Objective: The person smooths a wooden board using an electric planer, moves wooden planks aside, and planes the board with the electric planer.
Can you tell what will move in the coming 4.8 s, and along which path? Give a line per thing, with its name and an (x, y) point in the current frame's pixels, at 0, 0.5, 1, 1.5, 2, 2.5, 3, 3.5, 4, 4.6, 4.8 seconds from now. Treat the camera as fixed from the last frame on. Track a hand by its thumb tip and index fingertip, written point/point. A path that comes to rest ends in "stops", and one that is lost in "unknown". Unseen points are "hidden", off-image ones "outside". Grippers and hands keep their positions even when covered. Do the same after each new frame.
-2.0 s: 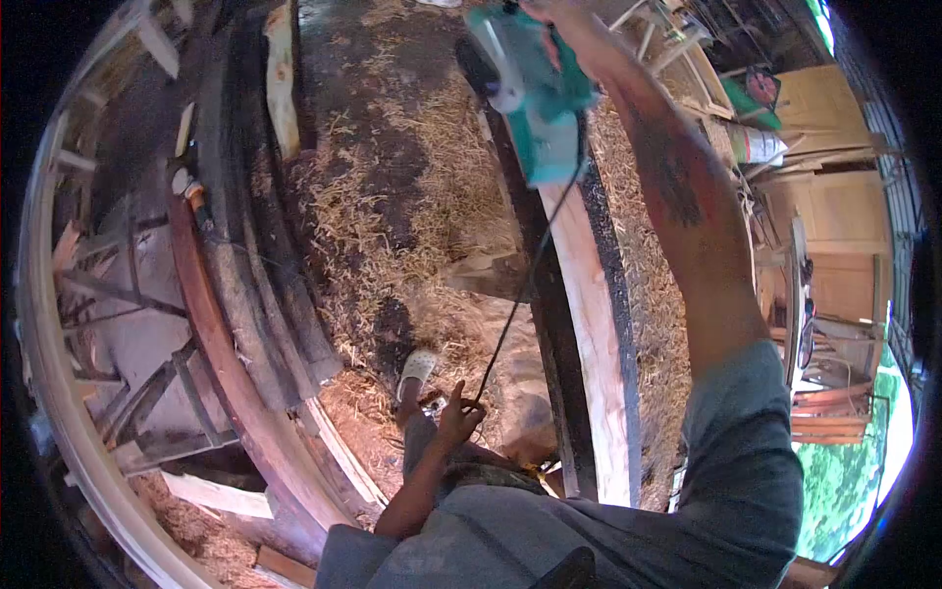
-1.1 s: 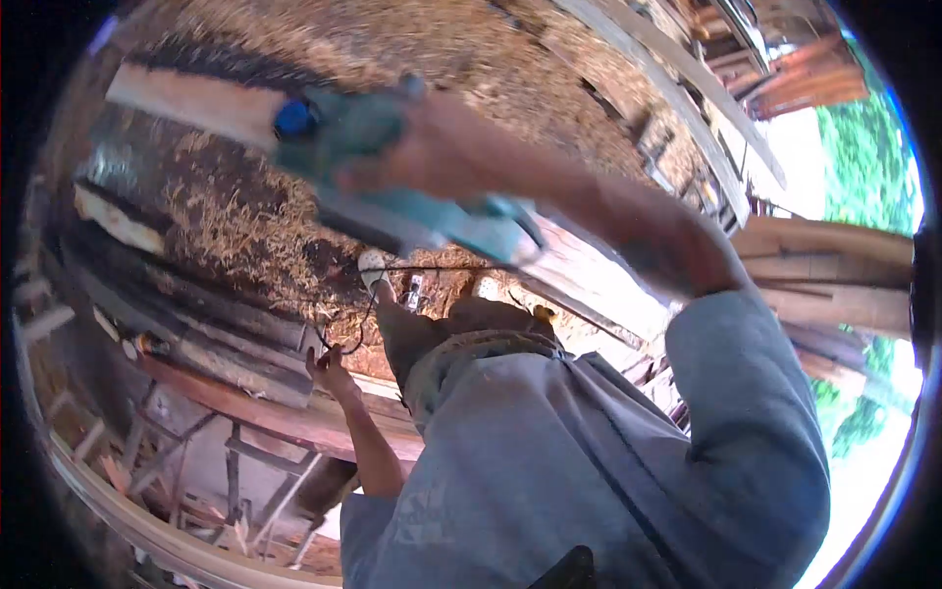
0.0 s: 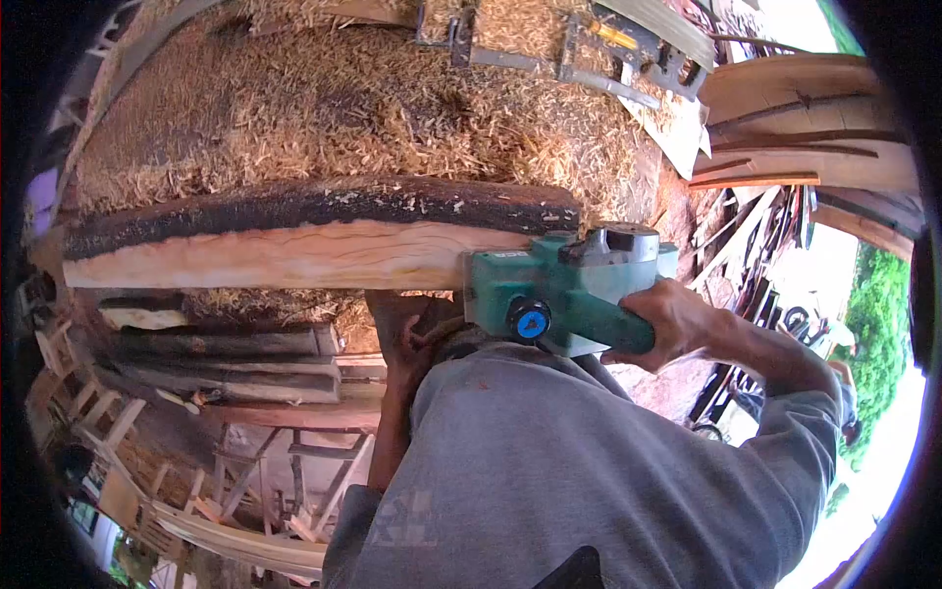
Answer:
green electric planer: (567, 292) (474, 291) (320, 296) (234, 312) (174, 338) (123, 345) (100, 313) (81, 316) (70, 291) (79, 295) (111, 319)
black power cord: hidden hidden hidden hidden (433, 323) (278, 305) (184, 294) (138, 291) (112, 292) (165, 318) (228, 362)
left hand: (432, 343)/(415, 315) (418, 340)/(402, 316) (394, 341)/(379, 324) (373, 359)/(367, 338) (416, 375)/(423, 354) (341, 394)/(338, 370) (271, 403)/(261, 373) (221, 395)/(213, 371) (182, 387)/(176, 367) (228, 415)/(217, 404) (253, 432)/(236, 414)
right hand: (614, 363)/(629, 333) (520, 375)/(549, 340) (349, 376)/(380, 336) (252, 367)/(277, 329) (175, 359)/(195, 332) (102, 346)/(113, 330) (72, 324)/(80, 317) (56, 326)/(59, 325) (46, 323)/(45, 315) (63, 330)/(66, 314) (86, 336)/(98, 315)

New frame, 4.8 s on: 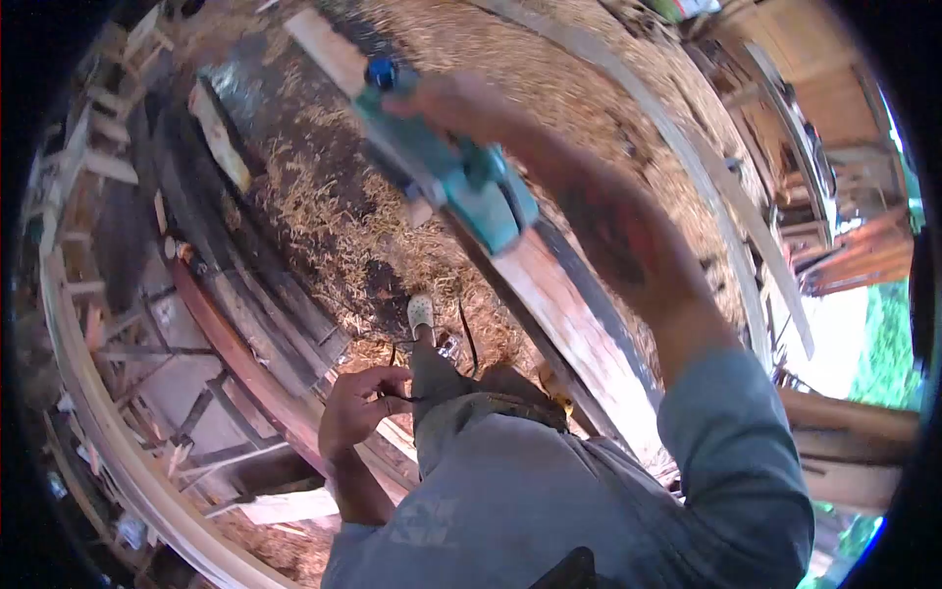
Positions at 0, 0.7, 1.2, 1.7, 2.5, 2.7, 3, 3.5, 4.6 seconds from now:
green electric planer: (442, 159) (675, 469) (628, 419) (556, 334) (690, 529) (679, 526) (651, 478) (614, 454) (611, 462)
black power cord: (468, 336) (611, 491) (561, 489) (556, 454) (570, 496) (572, 502) (574, 508) (569, 483) (575, 490)
left hand: (404, 404)/(404, 374) (572, 515)/(585, 496) (518, 518)/(527, 494) (491, 514)/(498, 498) (552, 539)/(555, 525) (541, 536)/(538, 526) (550, 515)/(545, 502) (546, 496)/(537, 490) (553, 497)/(548, 491)
right hand: (393, 108)/(422, 126) (679, 508)/(684, 499) (638, 453)/(645, 444) (550, 295)/(541, 288) (690, 537)/(694, 525) (683, 528)/(685, 526) (658, 481)/(656, 482) (620, 454)/(616, 456) (611, 463)/(610, 464)

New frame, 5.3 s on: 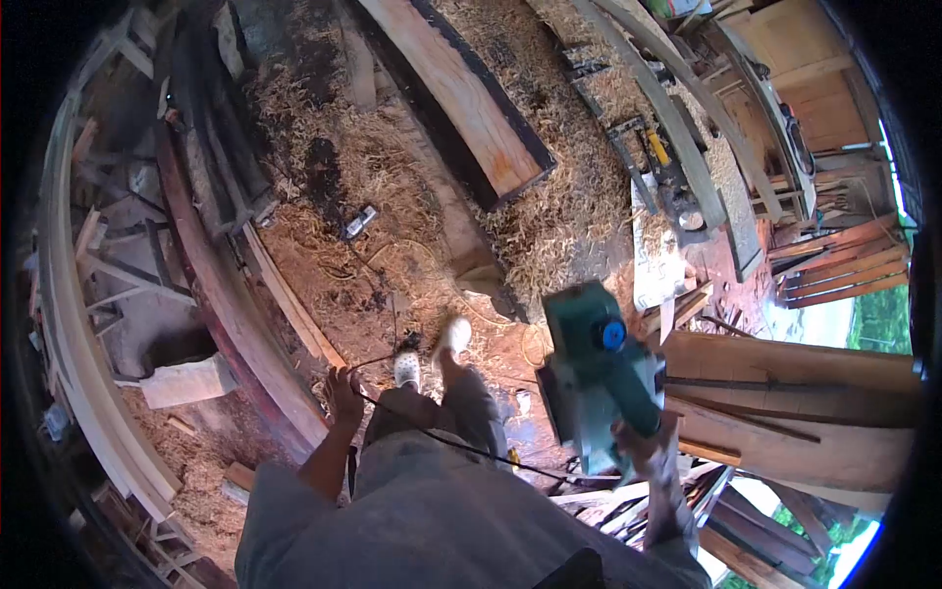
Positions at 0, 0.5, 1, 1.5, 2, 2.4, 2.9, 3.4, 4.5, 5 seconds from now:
green electric planer: (601, 380) (528, 174) (446, 68) outside outside outside outside outside (471, 44) (557, 213)
black power cord: (471, 449) (481, 377) (455, 327) (410, 265) (361, 196) (343, 121) (317, 61) (306, 19) (378, 216) (427, 300)
left hand: (355, 378)/(344, 368) (335, 374)/(329, 375) (313, 309)/(315, 327) (279, 271)/(281, 291) (259, 233)/(264, 251) (251, 191)/(256, 205) (249, 135)/(249, 138) (261, 69)/(264, 78) (251, 83)/(260, 87) (341, 196)/(338, 202)
right hand: (611, 427)/(619, 427) (549, 187)/(576, 208) (456, 67)/(482, 89) outside outside outside outside outside (463, 42)/(485, 61) (569, 251)/(588, 264)

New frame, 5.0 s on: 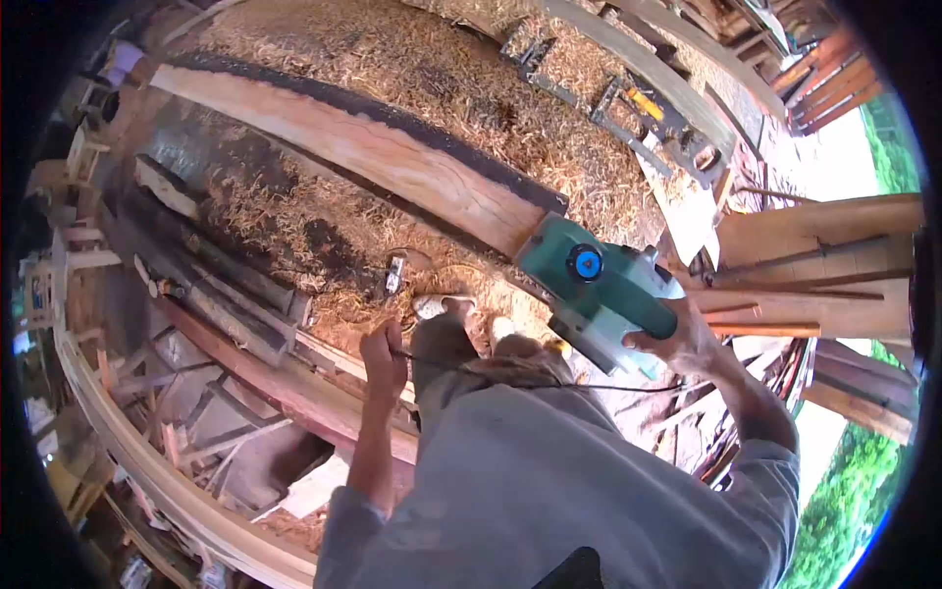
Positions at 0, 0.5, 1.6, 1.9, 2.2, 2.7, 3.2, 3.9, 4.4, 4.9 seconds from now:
green electric planer: (601, 294) (522, 244) (228, 104) (201, 96) (179, 89) (156, 80) (157, 81) (403, 178) (636, 341) (633, 273)
black power cord: (515, 383) (527, 388) (357, 251) (335, 218) (305, 193) (269, 168) (223, 188) (381, 328) (529, 370) (561, 357)
left hand: (391, 335)/(394, 344) (383, 401)/(380, 397) (232, 321)/(238, 319) (222, 320)/(231, 319) (210, 299)/(217, 298) (192, 264)/(203, 265) (191, 282)/(191, 282) (264, 273)/(272, 283) (404, 288)/(400, 259) (513, 168)/(489, 143)
right hand: (626, 342)/(643, 328) (505, 258)/(539, 260) (173, 95)/(196, 90) (153, 94)/(173, 82) (138, 85)/(153, 79) (119, 81)/(131, 76) (121, 78)/(137, 75) (330, 167)/(354, 145) (660, 358)/(668, 359) (664, 257)/(661, 269)

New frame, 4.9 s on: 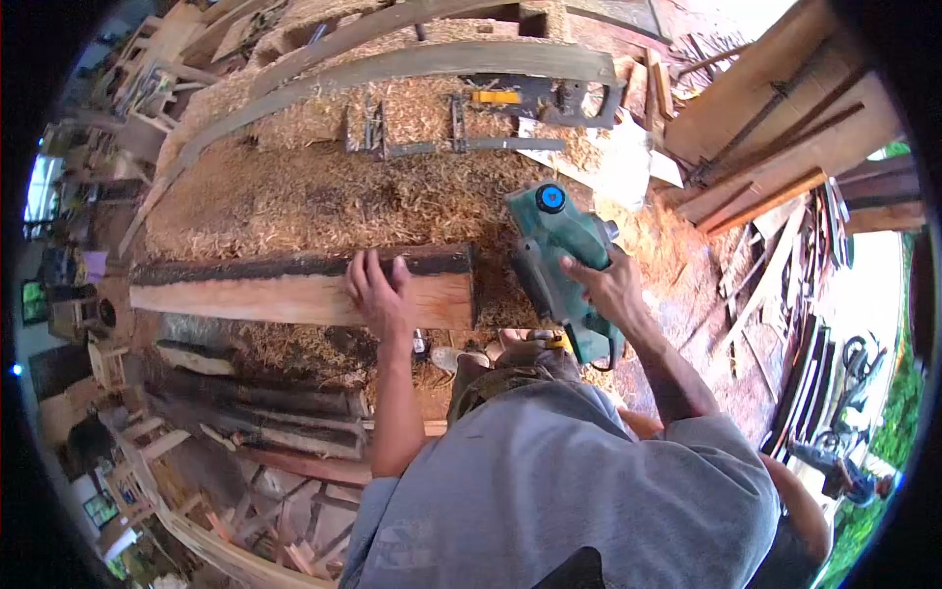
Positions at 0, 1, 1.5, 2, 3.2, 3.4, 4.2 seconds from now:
green electric planer: (567, 272) (521, 233) (524, 237) (533, 307) stops
long thin brown wooden plank: (386, 22) (386, 22) (386, 22) (386, 22) (166, 153) (170, 197) (295, 351)
black power cord: (545, 360) (537, 324) stops
left hand: (400, 262)/(372, 253) (394, 259)/(359, 254) (392, 262)/(355, 257) (387, 263)/(352, 257) (175, 178)/(184, 161) (176, 179)/(187, 168) (264, 292)/(244, 333)
right hand: (564, 263)/(578, 265) (514, 229)/(531, 228) (514, 229)/(527, 225) (543, 166)/(543, 118) (541, 25)/outside (619, 154)/(622, 98) (618, 329)/(614, 316)

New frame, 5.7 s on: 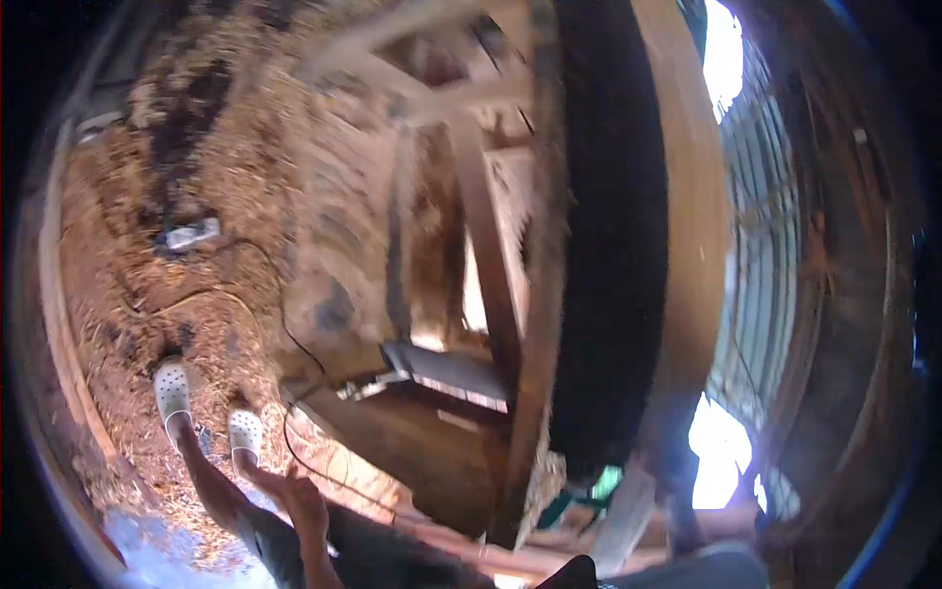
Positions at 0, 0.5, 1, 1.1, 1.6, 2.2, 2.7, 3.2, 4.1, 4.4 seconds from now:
green electric planer: (581, 498) (581, 498) (581, 498) (581, 498) (581, 498) (581, 498) (581, 498) (581, 498) (600, 445) (584, 542)
long thin brown wooden plank: (692, 221) (677, 284) (680, 194) (678, 190) (644, 174) (553, 123) (572, 173) (549, 208) (520, 321) (520, 321)
left hand: (311, 483)/(300, 465) (308, 492)/(298, 477) (309, 490)/(294, 472) (310, 485)/(297, 467) (299, 481)/(290, 464) (298, 357)/(233, 240) (736, 99)/(685, 76) (695, 149)/(662, 132) (659, 238)/(656, 201) (692, 113)/(690, 90)
right hand: (641, 462)/(648, 443) (635, 459)/(643, 437) (634, 467)/(652, 423) (633, 465)/(653, 424) (640, 460)/(651, 427) (646, 458)/(654, 432) (700, 499)/(704, 488) (662, 404)/(666, 394) (654, 457)/(628, 460) (662, 524)/(635, 539)

